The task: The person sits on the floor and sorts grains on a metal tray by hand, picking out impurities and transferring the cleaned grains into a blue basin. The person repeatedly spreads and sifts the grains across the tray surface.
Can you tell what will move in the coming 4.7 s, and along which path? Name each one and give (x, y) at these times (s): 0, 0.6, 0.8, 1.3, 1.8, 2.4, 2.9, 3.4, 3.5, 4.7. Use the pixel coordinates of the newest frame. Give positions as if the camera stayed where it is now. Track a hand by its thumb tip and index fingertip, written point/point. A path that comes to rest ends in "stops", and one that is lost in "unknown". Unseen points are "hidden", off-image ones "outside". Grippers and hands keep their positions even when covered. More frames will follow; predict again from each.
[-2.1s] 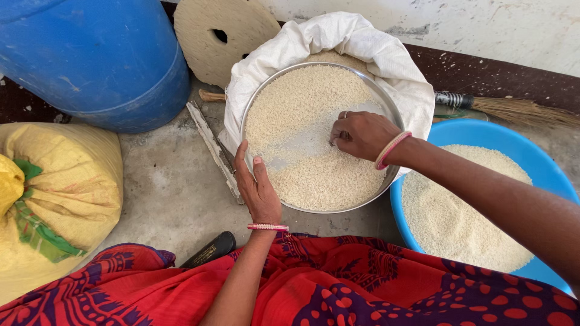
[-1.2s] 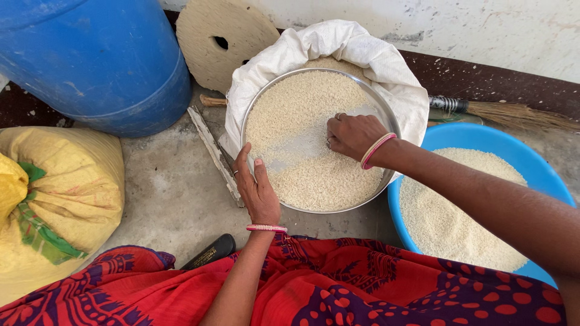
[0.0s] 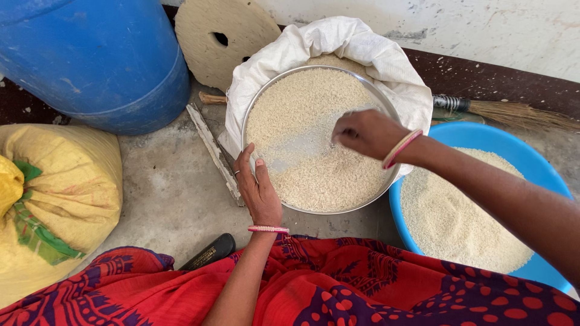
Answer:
left hand: (257, 159)/(252, 143) (257, 161)/(246, 143) stops
right hand: (338, 138)/(338, 140) (341, 127)/(333, 122) (321, 147)/(314, 152) (297, 161)/(285, 155) (277, 161)/(257, 147) (354, 114)/(346, 108) (362, 102)/(351, 96) (359, 118)/(350, 121) (355, 115)/(349, 121) (313, 159)/(300, 155)

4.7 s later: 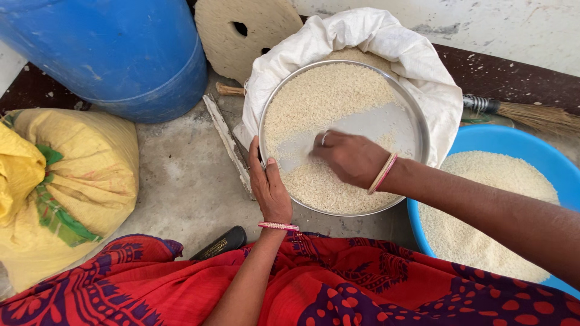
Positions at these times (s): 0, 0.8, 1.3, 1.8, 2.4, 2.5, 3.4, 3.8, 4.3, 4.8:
left hand: (269, 159)/(256, 138) (261, 159)/(255, 138) (270, 160)/(256, 138) (270, 158)/(257, 136) (271, 158)/(259, 136) (271, 158)/(259, 136) (268, 145)/(261, 131) (264, 139)/(256, 128) (265, 136)/(250, 119) (261, 133)/(250, 120)
right hand: (328, 158)/(315, 153) (292, 167)/(279, 164) (314, 134)/(304, 126) (364, 110)/(361, 100) (373, 116)/(369, 112) (376, 114)/(369, 109) (393, 120)/(387, 128) (391, 127)/(389, 133) (405, 104)/(393, 106) (404, 112)/(395, 112)

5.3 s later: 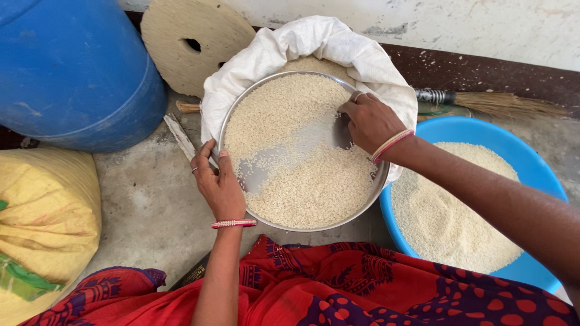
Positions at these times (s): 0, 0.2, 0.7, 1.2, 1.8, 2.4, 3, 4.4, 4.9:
round metal tray: (304, 151) (306, 150) (306, 150) (305, 151) (307, 147) (316, 148) (353, 164) (404, 148) (419, 153)
left hand: (223, 153)/(214, 141) (223, 153)/(215, 141) (218, 153)/(215, 143) (214, 156)/(215, 144) (220, 154)/(219, 142) (240, 165)/(236, 166) (309, 200)/(312, 192) (403, 209)/(403, 209) (411, 211)/(415, 198)
right hand: (353, 119)/(341, 113) (315, 156)/(302, 151) (282, 175)/(266, 172) (261, 178)/(242, 166) (314, 159)/(314, 157) (383, 125)/(379, 108) (421, 117)/(407, 107) (426, 149)/(435, 125) (485, 176)/(486, 148)

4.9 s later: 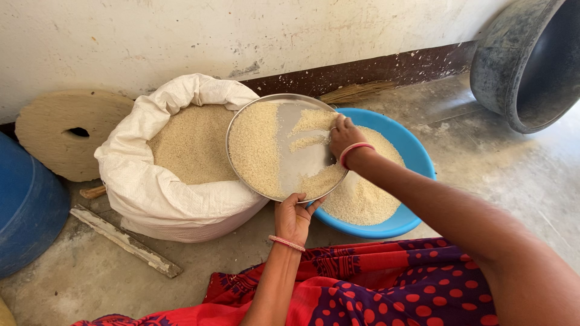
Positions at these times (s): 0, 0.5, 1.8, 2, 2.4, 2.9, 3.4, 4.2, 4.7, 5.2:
left hand: (303, 193)/(304, 182) (308, 193)/(305, 181) (303, 194)/(299, 179) (304, 190)/(304, 190) (302, 193)/(305, 186) (299, 191)/(299, 181) (291, 182)/(296, 173) (268, 181)/(290, 170) (267, 180)/(288, 171) (264, 181)/(285, 171)
right hand: (347, 146)/(339, 127) (312, 142)/(312, 133) (356, 140)/(357, 135) (326, 113)/(337, 117) (297, 107)/(300, 105) (330, 158)/(333, 155) (316, 136)/(316, 136) (309, 194)/(310, 188) (329, 141)/(330, 139) (330, 174)/(330, 169)

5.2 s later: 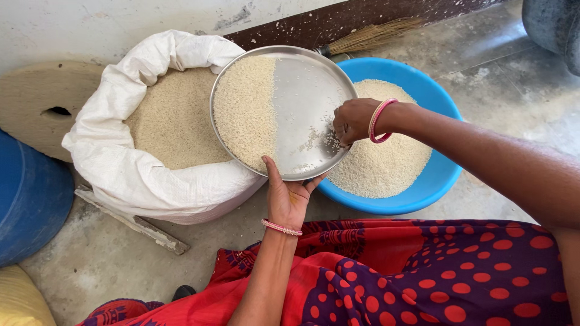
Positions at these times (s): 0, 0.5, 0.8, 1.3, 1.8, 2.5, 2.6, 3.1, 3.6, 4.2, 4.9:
round metal tray: (285, 113) (288, 114) (288, 112) (288, 112) (290, 112) (299, 119) (295, 123) (272, 142) (234, 166) (218, 162) (207, 155)
left hand: (264, 159)/(290, 145) (265, 161)/(292, 145) (265, 159)/(291, 145) (264, 159)/(290, 144) (266, 158)/(292, 143) (270, 163)/(297, 149) (268, 166)/(294, 152) (234, 188)/(253, 176) (157, 205)/(170, 193) (128, 190)/(123, 176) (131, 191)/(124, 171)
right hand: (344, 145)/(345, 139) (315, 116)/(315, 114) (329, 136)/(334, 134) (331, 95)/(336, 98) (363, 128)/(366, 127) (378, 97)/(381, 92) (386, 82)/(388, 82) (317, 83)/(329, 84) (274, 124)/(266, 108) (243, 127)/(239, 100) (233, 117)/(214, 109)

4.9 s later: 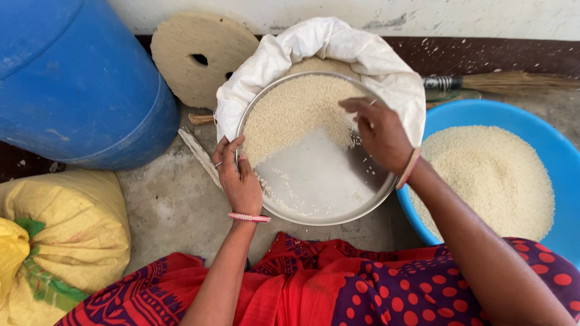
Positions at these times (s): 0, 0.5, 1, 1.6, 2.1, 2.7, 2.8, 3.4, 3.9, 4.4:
left hand: (243, 157)/(244, 138) (242, 156)/(246, 140) (244, 157)/(248, 142) (245, 156)/(252, 144) stops
right hand: (360, 122)/(344, 107) (372, 121)/(354, 111) (365, 132)/(345, 126) (333, 157)/(319, 142) (331, 141)/(323, 130) (362, 118)/(355, 108) (367, 119)/(360, 111) (317, 164)/(308, 149) (317, 149)/(309, 136) (363, 115)/(358, 104)

